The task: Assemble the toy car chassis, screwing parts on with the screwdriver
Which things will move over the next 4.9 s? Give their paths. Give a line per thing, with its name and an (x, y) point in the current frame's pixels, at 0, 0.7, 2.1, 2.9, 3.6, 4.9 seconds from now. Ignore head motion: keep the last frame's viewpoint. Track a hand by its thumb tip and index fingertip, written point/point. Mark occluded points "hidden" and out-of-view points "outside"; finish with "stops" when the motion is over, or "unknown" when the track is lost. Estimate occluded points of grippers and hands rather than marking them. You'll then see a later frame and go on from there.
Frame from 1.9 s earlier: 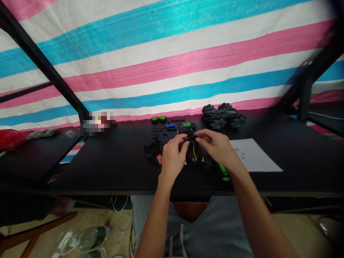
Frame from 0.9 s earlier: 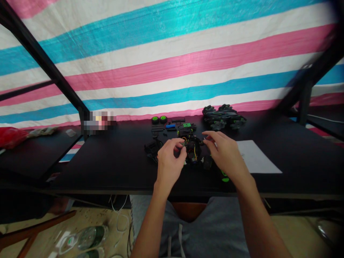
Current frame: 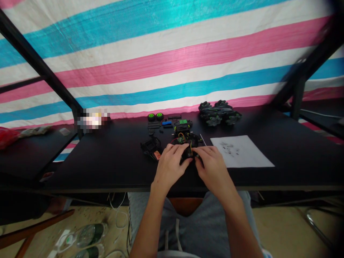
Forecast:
left hand: (190, 158)/(190, 146) (186, 159)/(192, 153) (189, 162)/(198, 154) (190, 159)/(185, 148) (188, 155)/(186, 150) (178, 150)/(183, 139)

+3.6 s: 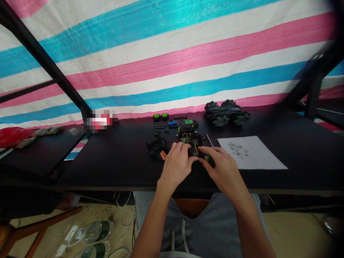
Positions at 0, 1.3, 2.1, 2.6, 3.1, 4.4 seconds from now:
left hand: (195, 155)/(193, 150) (184, 150)/(189, 139) (183, 157)/(188, 154) (184, 160)/(184, 153) (185, 161)/(183, 153) (186, 162)/(188, 156)
right hand: (202, 157)/(197, 149) (203, 154)/(196, 148) (207, 156)/(204, 148) (208, 158)/(204, 151) (205, 155)/(202, 150) (204, 150)/(201, 153)

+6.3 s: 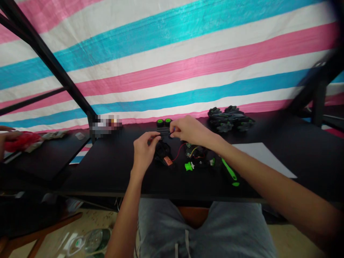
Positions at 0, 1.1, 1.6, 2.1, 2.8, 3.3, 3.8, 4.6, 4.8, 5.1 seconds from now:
toy wheel with protruding green hub: (189, 166) (189, 166) (189, 166) (189, 166) (191, 166) (188, 167) (180, 156) (161, 123) (171, 116) (178, 115)
black toy wheel with green hub: (215, 163) (215, 163) (215, 163) (214, 162) (214, 161) (214, 162) (215, 146) (178, 115) (184, 114) (184, 115)
small black plastic clip: (170, 135) (165, 139) (163, 142) (165, 142) hidden hidden hidden hidden hidden hidden
left hand: (158, 138)/(160, 135) (157, 139)/(159, 138) (156, 153)/(149, 143) (155, 151)/(155, 141) (193, 170)/(196, 161) (189, 169)/(194, 162) (186, 157)/(188, 152) (165, 125)/(165, 120) (172, 120)/(175, 116) (181, 119)/(180, 117)
right hand: (173, 136)/(172, 136) (166, 145)/(164, 138) (169, 145)/(164, 144) (170, 144)/(167, 145) (212, 163)/(208, 156) (214, 164)/(210, 160) (219, 145)/(211, 144) (176, 113)/(179, 114) (181, 112)/(183, 110) (182, 113)/(184, 110)

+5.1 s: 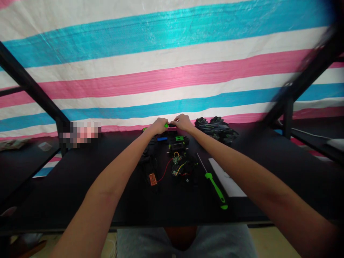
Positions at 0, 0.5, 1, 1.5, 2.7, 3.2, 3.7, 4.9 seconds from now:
toy wheel with protruding green hub: (166, 125) (168, 130) (167, 128) (167, 127) (166, 133) stops
left hand: (169, 129)/(169, 127) (170, 133)/(169, 129) (170, 130)/(167, 126) (168, 130)/(168, 129) (161, 126)/(163, 123) (135, 181)/(137, 176) (141, 191)/(141, 180) (136, 190)/(137, 184)
right hand: (171, 123)/(173, 120) (172, 127)/(174, 124) (172, 128)/(173, 124) (171, 129)/(173, 124) (174, 126)/(176, 121) (246, 188)/(233, 182) (244, 193)/(232, 191) (248, 197)/(238, 192)

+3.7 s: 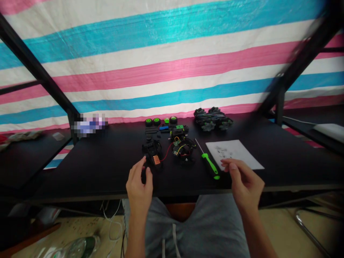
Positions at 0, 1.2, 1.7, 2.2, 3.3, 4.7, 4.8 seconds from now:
toy wheel with protruding green hub: (167, 121) (167, 121) (167, 121) (167, 121) (168, 120) (188, 169) (188, 171)
black toy wheel with green hub: (173, 120) (173, 120) (173, 120) (173, 120) (174, 119) (202, 159) (203, 160)
right hand: (230, 164)/(222, 163) (233, 166)/(227, 164) (234, 166)/(227, 165) (233, 172)/(229, 168) (172, 122)/(171, 117) (198, 162)/(199, 155) (200, 162)/(200, 155)

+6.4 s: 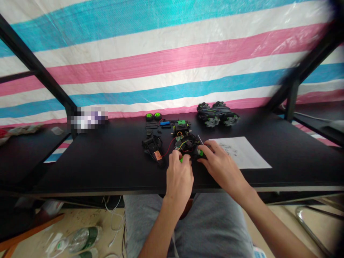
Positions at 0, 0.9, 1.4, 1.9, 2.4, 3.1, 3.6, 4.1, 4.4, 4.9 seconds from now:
toy wheel with protruding green hub: (181, 161) (178, 160) (178, 160) (177, 160) (177, 160) (181, 164) (176, 160) (175, 157) stops
left hand: (186, 162)/(190, 161) (186, 162)/(190, 160) (185, 162)/(189, 160) (185, 162)/(189, 160) (184, 162)/(189, 160) (186, 162)/(187, 160) (180, 162)/(182, 156) (175, 161)/(178, 151) stops
right hand: (202, 155)/(197, 149) (201, 158)/(196, 152) (200, 159)/(197, 154) (197, 161)/(195, 153) (194, 161)/(189, 157) (196, 160)/(190, 157) (195, 159)/(189, 157) (192, 161)/(188, 157) stops

